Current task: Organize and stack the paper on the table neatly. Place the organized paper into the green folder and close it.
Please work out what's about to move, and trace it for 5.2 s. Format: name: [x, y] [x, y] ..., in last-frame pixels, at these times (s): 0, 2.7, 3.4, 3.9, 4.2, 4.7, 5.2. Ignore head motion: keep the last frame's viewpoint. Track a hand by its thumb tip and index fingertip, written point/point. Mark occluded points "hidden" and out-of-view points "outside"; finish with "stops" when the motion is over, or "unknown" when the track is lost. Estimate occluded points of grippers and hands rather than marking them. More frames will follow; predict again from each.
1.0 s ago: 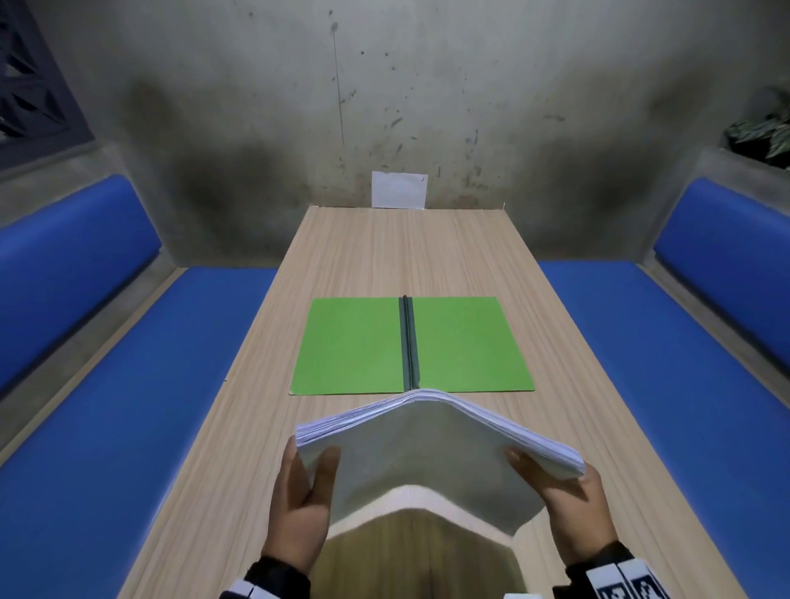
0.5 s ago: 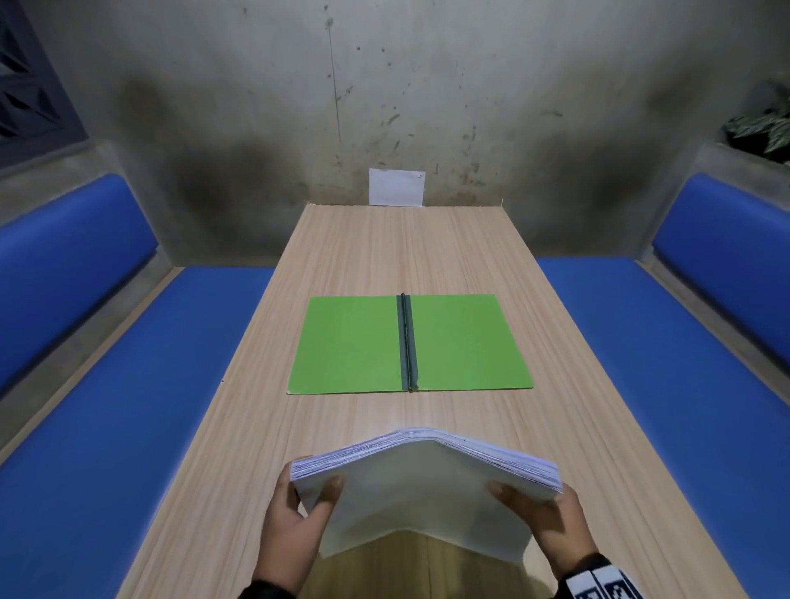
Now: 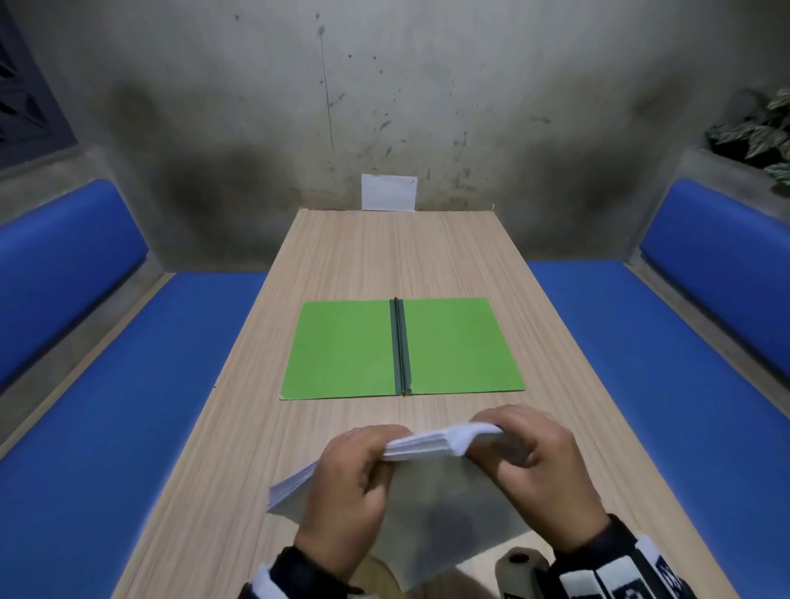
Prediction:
stack of white paper: [420, 494] [462, 487] [464, 494] [462, 485] [471, 484] hidden hidden
green folder: [401, 347] [380, 496] [378, 498] [380, 486] [404, 480] [470, 485] [454, 484]
left hand: [394, 454]/[420, 429] [380, 581]/[366, 588] outside/[198, 598] [254, 541]/[214, 493] [396, 487]/[398, 489] [428, 561]/[426, 505] [393, 550]/[374, 494]
right hand: [463, 444]/[465, 430] [517, 515]/[517, 497] [537, 548]/[531, 540] [532, 543]/[525, 533] [531, 534]/[535, 519] [559, 535]/[551, 524] [535, 544]/[538, 521]

